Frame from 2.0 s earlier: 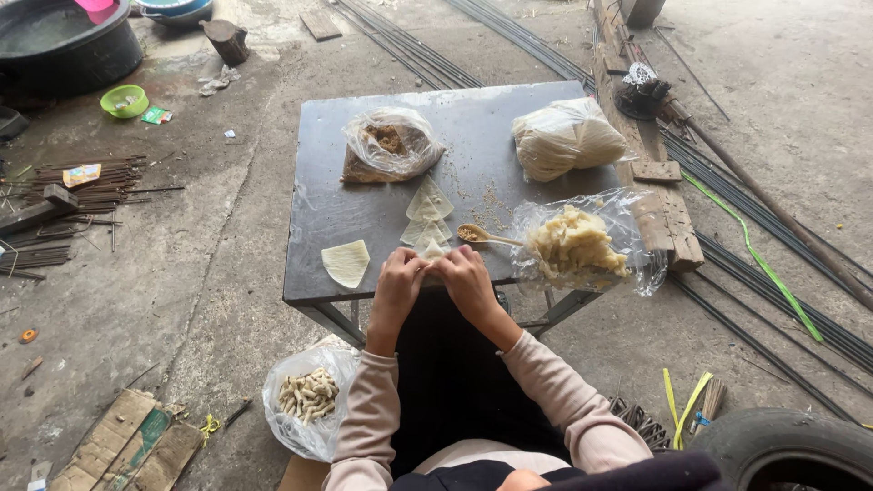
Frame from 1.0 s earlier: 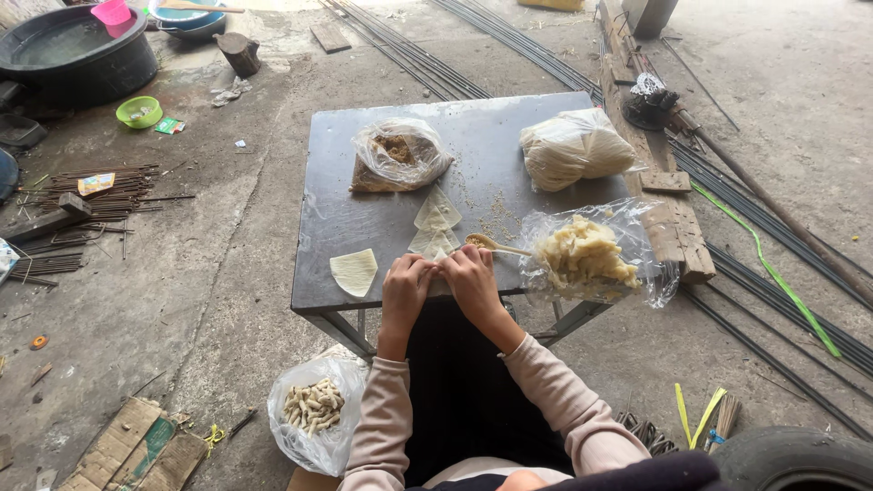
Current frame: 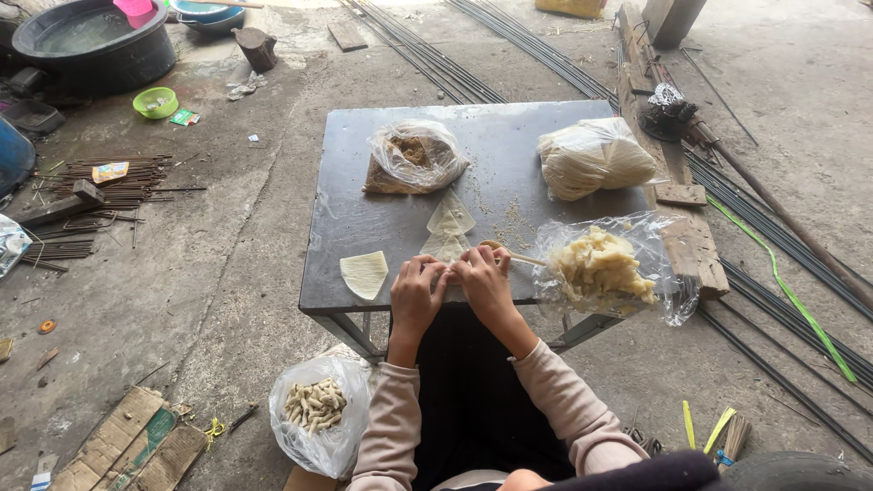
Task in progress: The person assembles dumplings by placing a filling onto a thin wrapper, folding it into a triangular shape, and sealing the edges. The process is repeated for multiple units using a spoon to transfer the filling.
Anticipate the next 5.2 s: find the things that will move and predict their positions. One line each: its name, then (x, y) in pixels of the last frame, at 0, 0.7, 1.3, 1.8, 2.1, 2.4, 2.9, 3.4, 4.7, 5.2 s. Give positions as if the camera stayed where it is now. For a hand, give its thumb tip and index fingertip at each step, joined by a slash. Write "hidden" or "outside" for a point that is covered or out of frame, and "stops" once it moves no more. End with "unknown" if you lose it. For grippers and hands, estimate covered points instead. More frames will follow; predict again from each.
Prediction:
wooden spoon: (511, 255) (511, 255) (511, 255) (511, 255) (511, 255) (511, 255) (511, 255) (521, 270) hidden (472, 213)
thin dumpling wrapper: (450, 267) (444, 264) (447, 252) (416, 307) (420, 349) (420, 349) (371, 350) (315, 387) hidden hidden
left hand: (447, 275)/(443, 266) (448, 276)/(438, 262) (447, 281)/(441, 282) (415, 312)/(409, 298) (340, 360)/(342, 351) (447, 372)/(432, 350) (399, 360)/(393, 352) (337, 376)/(336, 373) (456, 292)/(453, 281) (457, 285)/(453, 280)
right hand: (454, 270)/(454, 267) (456, 266)/(453, 258) (458, 258)/(455, 241) (433, 314)/(431, 292) (429, 322)/(426, 311) (480, 304)/(479, 297) (530, 304)/(527, 298) (531, 279)/(535, 271) (427, 152)/(432, 155) (482, 216)/(484, 213)

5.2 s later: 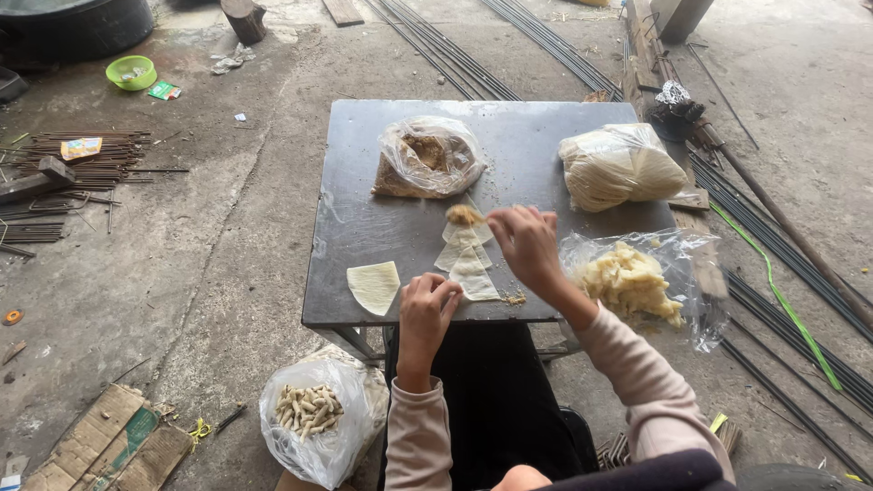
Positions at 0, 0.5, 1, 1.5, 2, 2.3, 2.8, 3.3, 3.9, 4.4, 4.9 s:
wooden spoon: (480, 220) (493, 274) (500, 266) (522, 271) stops
thin dumpling wrapper: (473, 284) (473, 284) (473, 284) (473, 284) (476, 282) (474, 279) (469, 277) (462, 285) stops
right hand: (490, 223)/(491, 219) (500, 278)/(500, 268) (507, 272)/(508, 263) (526, 285)/(535, 264) (481, 296)/(480, 279) (471, 299)/(473, 277) (471, 297)/(471, 288) (461, 293)/(464, 291) (459, 294)/(460, 291) (452, 296)/(451, 286) (453, 294)/(453, 283)

